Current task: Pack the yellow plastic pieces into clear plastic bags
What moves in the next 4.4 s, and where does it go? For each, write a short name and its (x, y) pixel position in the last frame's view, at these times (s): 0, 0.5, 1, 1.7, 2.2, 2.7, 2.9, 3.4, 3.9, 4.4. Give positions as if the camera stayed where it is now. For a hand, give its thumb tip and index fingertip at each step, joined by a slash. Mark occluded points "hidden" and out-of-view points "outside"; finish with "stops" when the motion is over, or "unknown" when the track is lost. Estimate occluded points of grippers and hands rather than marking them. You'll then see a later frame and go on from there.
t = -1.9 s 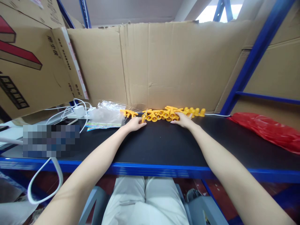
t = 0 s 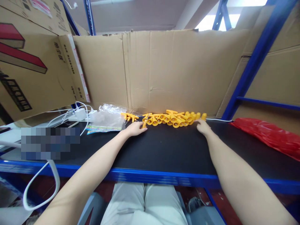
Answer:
yellow T-shaped plastic handle with chain: (144, 125) (144, 125) (144, 125) (140, 122) stops
yellow bell-shaped plastic piece: (198, 116) (198, 116) (198, 116) (175, 102) (162, 119) (156, 121) stops
left hand: (147, 129)/(145, 129) (147, 129)/(144, 129) (148, 128)/(145, 130) (143, 124)/(141, 122) stops

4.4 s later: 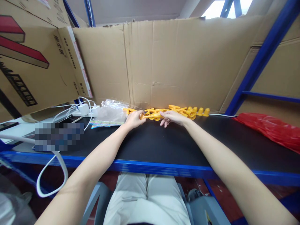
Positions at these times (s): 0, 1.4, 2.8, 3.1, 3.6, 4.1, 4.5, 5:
left hand: (145, 119)/(145, 116) (148, 120)/(147, 116) (151, 121)/(148, 116) (151, 120)/(148, 116) (151, 121)/(149, 116) (151, 120)/(149, 116) (148, 120)/(148, 116) (148, 120)/(148, 116)
right hand: (159, 113)/(159, 119) (162, 116)/(162, 116) (165, 114)/(163, 119) (164, 119)/(163, 115) (164, 116)/(165, 121) (164, 112)/(167, 122) (162, 117)/(162, 118) (162, 115)/(163, 120)

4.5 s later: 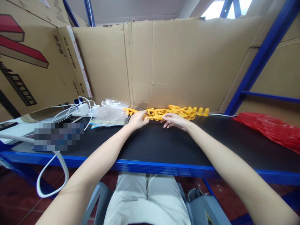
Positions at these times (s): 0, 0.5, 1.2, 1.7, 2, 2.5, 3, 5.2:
yellow T-shaped plastic handle with chain: (147, 117) (147, 117) (154, 109) (156, 104) (155, 108) (155, 108) (155, 108) hidden
yellow bell-shaped plastic piece: (159, 117) (159, 117) (167, 108) (163, 106) hidden hidden hidden hidden
yellow T-shaped plastic handle with chain: hidden hidden (133, 111) (133, 111) (133, 111) (133, 111) (136, 106) (143, 119)
left hand: (148, 119)/(148, 116) (148, 119)/(148, 116) (151, 118)/(150, 112) (149, 120)/(148, 122) (140, 115)/(141, 115) (139, 121)/(138, 119) (135, 112)/(137, 109) (146, 121)/(143, 121)
right hand: (163, 117)/(162, 118) (163, 115)/(163, 119) (171, 105)/(171, 108) (161, 110)/(162, 107) (162, 115)/(158, 109) (164, 116)/(157, 110) (164, 117)/(157, 110) (202, 108)/(200, 108)

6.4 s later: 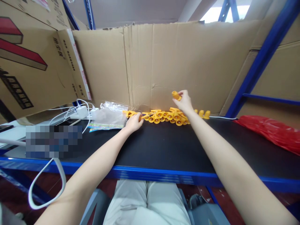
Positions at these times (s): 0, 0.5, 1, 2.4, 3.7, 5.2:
yellow T-shaped plastic handle with chain: (141, 118) (142, 120) (145, 120) stops
yellow bell-shaped plastic piece: (176, 96) (166, 117) (163, 120) stops
left hand: (143, 120)/(142, 118) (143, 122)/(144, 119) (147, 123)/(148, 119) stops
right hand: (175, 99)/(177, 93) (167, 120)/(164, 115) (165, 122)/(161, 117) (163, 124)/(160, 118) (166, 113)/(168, 124) (164, 123)/(164, 117)

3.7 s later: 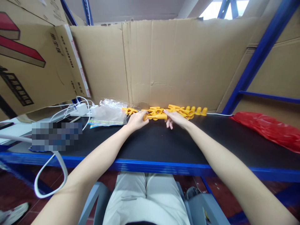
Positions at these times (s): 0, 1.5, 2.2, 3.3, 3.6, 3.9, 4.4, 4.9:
yellow T-shaped plastic handle with chain: (146, 117) (146, 116) (147, 117) (147, 117) (147, 117) (147, 117) (147, 117) (152, 102)
yellow bell-shaped plastic piece: (161, 116) (160, 115) (159, 116) (161, 116) (161, 115) (159, 115) (159, 115) (163, 104)
left hand: (148, 119)/(148, 114) (147, 119)/(147, 115) (150, 120)/(148, 115) (151, 120)/(149, 115) (150, 120)/(149, 115) (150, 120)/(148, 115) (150, 120)/(149, 114) (139, 118)/(137, 113)
right hand: (164, 110)/(166, 121) (163, 119)/(162, 114) (162, 115)/(162, 118) (163, 111)/(165, 120) (164, 110)/(164, 119) (162, 116)/(162, 114) (163, 115)/(163, 114) (163, 108)/(165, 102)

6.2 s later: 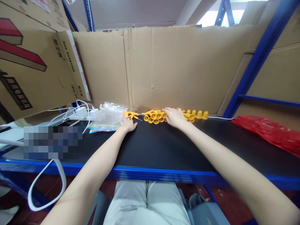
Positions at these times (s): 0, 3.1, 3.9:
yellow T-shaped plastic handle with chain: (132, 115) (142, 126) (142, 126)
left hand: (137, 123)/(134, 121) (144, 124)/(139, 125) (144, 124)/(140, 126)

